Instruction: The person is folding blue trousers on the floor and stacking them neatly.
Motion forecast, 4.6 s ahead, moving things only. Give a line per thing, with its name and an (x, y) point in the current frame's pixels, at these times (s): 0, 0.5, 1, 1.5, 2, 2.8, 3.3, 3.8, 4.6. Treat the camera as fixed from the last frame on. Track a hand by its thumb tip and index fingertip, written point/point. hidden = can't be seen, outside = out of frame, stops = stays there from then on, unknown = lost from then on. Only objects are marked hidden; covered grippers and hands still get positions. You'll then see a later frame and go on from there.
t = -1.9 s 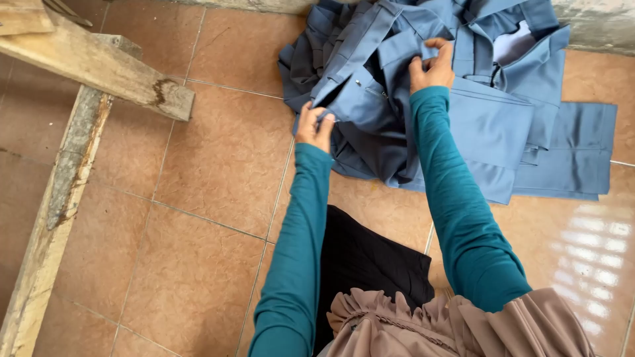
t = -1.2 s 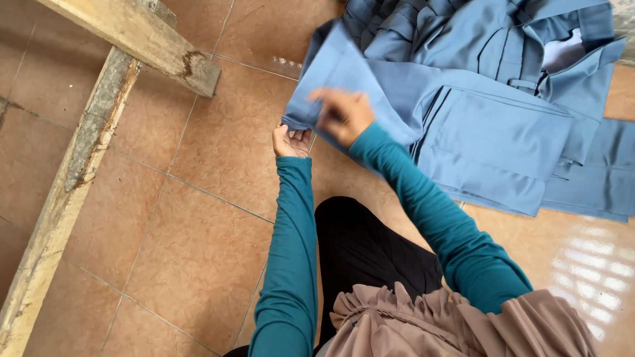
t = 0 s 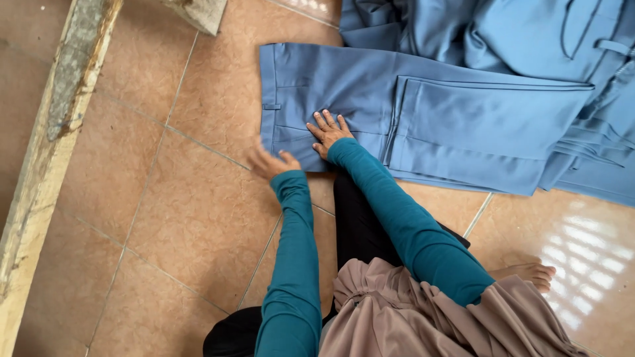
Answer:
blue trousers: (407, 117) (375, 122) (269, 178) (257, 193) (244, 223) (219, 249) (212, 263) (212, 260) (215, 258)
left hand: (280, 150)/(254, 140) (300, 163)/(288, 148) (235, 249)/(221, 241) (253, 215)/(236, 204) (243, 241)/(227, 233) (268, 205)/(247, 198) (255, 242)/(237, 234) (255, 242)/(239, 238) (276, 248)/(274, 248)
right hand: (312, 146)/(307, 125) (320, 157)/(319, 126) (255, 208)/(252, 191) (271, 192)/(266, 175) (300, 192)/(289, 186) (284, 186)/(289, 170) (307, 135)/(320, 116) (316, 145)/(309, 140) (318, 141)/(312, 123)

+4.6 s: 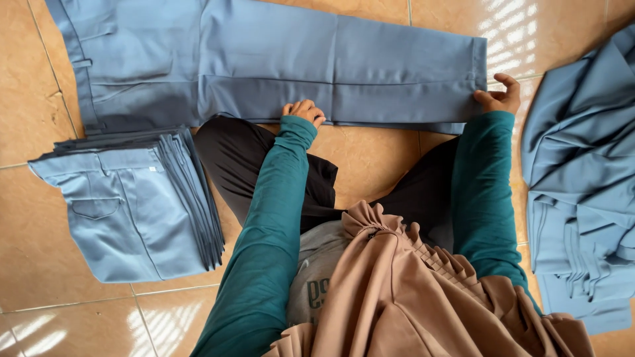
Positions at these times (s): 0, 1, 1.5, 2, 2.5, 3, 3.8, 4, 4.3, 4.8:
blue trousers: (273, 64) (271, 69) (265, 68) (257, 69) (253, 65) (255, 69) (254, 66) stops
left hand: (322, 119)/(320, 117) (328, 130)/(325, 125) (304, 98)/(294, 75) (341, 89)/(340, 65) (352, 89)/(345, 64) (350, 90)/(344, 65) (350, 88)/(343, 63) (350, 87)/(344, 62) (386, 103)/(389, 77) (308, 50)/(297, 26)
right hand: (477, 92)/(497, 75) (475, 112)/(475, 99) (453, 116)/(461, 99) (375, 88)/(383, 66) (409, 67)/(427, 47) (421, 51)/(435, 31) (413, 89)/(426, 71) stops

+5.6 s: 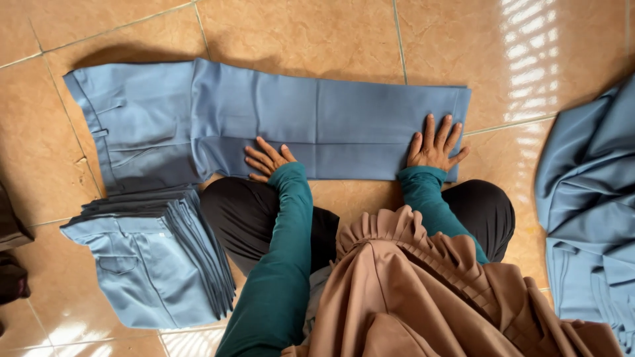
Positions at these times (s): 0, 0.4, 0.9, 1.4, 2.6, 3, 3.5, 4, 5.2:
blue trousers: (260, 124) (268, 125) (267, 126) (268, 125) (263, 117) (254, 123) (317, 137) (266, 123) (263, 121)
left hand: (285, 148)/(260, 138) (314, 175)/(312, 171) (313, 178)/(309, 176) (312, 181)/(310, 180) (341, 157)/(331, 134) (356, 160)/(339, 136) (431, 178)/(425, 149) (286, 130)/(303, 130) (322, 140)/(316, 119)
right hand: (417, 135)/(430, 116) (420, 133)/(432, 114) (421, 135)/(434, 115) (421, 135)/(433, 115) (449, 141)/(472, 138) (471, 145)/(485, 138) (555, 177)/(554, 151) (321, 155)/(328, 139) (357, 129)/(364, 107)

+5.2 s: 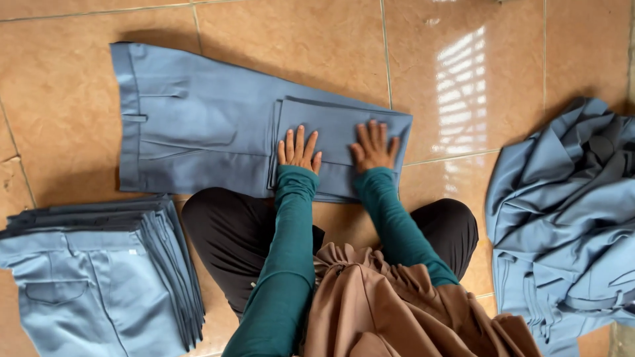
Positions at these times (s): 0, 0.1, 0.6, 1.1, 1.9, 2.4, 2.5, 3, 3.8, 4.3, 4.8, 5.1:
blue trousers: (260, 131) (259, 131) (258, 131) (256, 133) (256, 133) (259, 133) (261, 132) (262, 122) (360, 157) (313, 135) (331, 142) (352, 135)
left hand: (320, 155)/(316, 134) (321, 154)/(317, 134) (320, 153)/(317, 132) (320, 153)/(318, 133) (320, 153)/(318, 133) (324, 153)/(318, 133) (321, 157)/(306, 137) (326, 184)/(296, 161) (365, 211)/(367, 185) (350, 196)/(338, 195) (335, 188)/(337, 185) (304, 167)/(294, 160)
right hand: (353, 147)/(360, 127) (380, 140)/(391, 122) (357, 128)/(369, 108) (328, 160)/(333, 140) (369, 163)/(383, 145) (391, 160)/(407, 145) (391, 159)/(408, 145) (397, 161)/(422, 149) (465, 181)/(482, 164) (332, 186)/(338, 160) (382, 199)/(366, 177) (397, 190)/(384, 172)

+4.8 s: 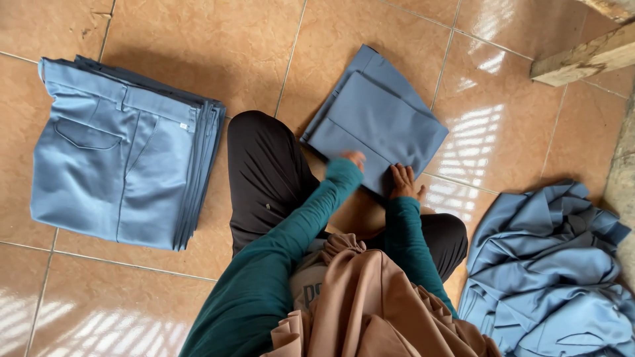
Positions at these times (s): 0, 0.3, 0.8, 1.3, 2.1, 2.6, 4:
blue trousers: (375, 124) (393, 128) (393, 126) (392, 130) (381, 129) stops
left hand: (362, 165)/(363, 165) (339, 140)/(331, 132) (331, 129)/(330, 112) (370, 146)/(373, 126) (355, 144)/(361, 126) (359, 141)/(365, 122) (362, 141)/(367, 123)
right hand: (397, 191)/(391, 166) (412, 189)/(407, 170) (405, 189)/(403, 170) (370, 156)/(375, 139) (356, 136)/(363, 116) (393, 119)/(412, 103) (370, 159)/(383, 144)

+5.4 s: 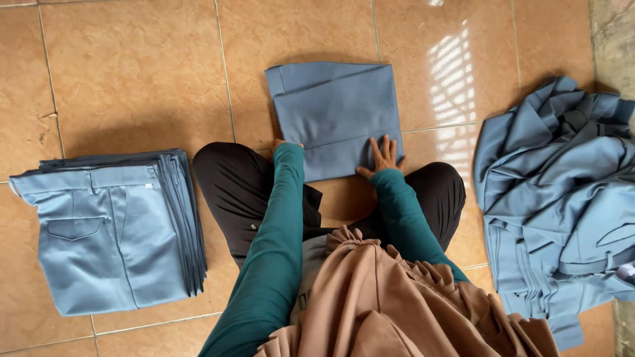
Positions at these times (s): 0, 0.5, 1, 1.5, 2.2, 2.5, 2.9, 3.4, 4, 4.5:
blue trousers: (337, 119) (318, 130) (331, 108) (336, 111) (338, 123) (340, 124) (338, 122) (350, 108) stops
left hand: (303, 149)/(279, 140) (304, 145)/(279, 147) (365, 110)/(348, 87) (287, 129)/(266, 121) (295, 130)/(279, 119) (295, 96)/(285, 89) (291, 89)/(284, 81) (355, 113)/(358, 91) (305, 94)/(289, 77) (335, 141)/(327, 122)
right hand: (358, 170)/(372, 138) (364, 183)/(355, 149) (356, 163)/(372, 157) (363, 169)/(381, 150) (382, 150)/(388, 146) (389, 115)/(400, 111) (393, 105)/(399, 108) (378, 103)/(391, 90) (383, 101)/(394, 90) (384, 101)/(396, 90)

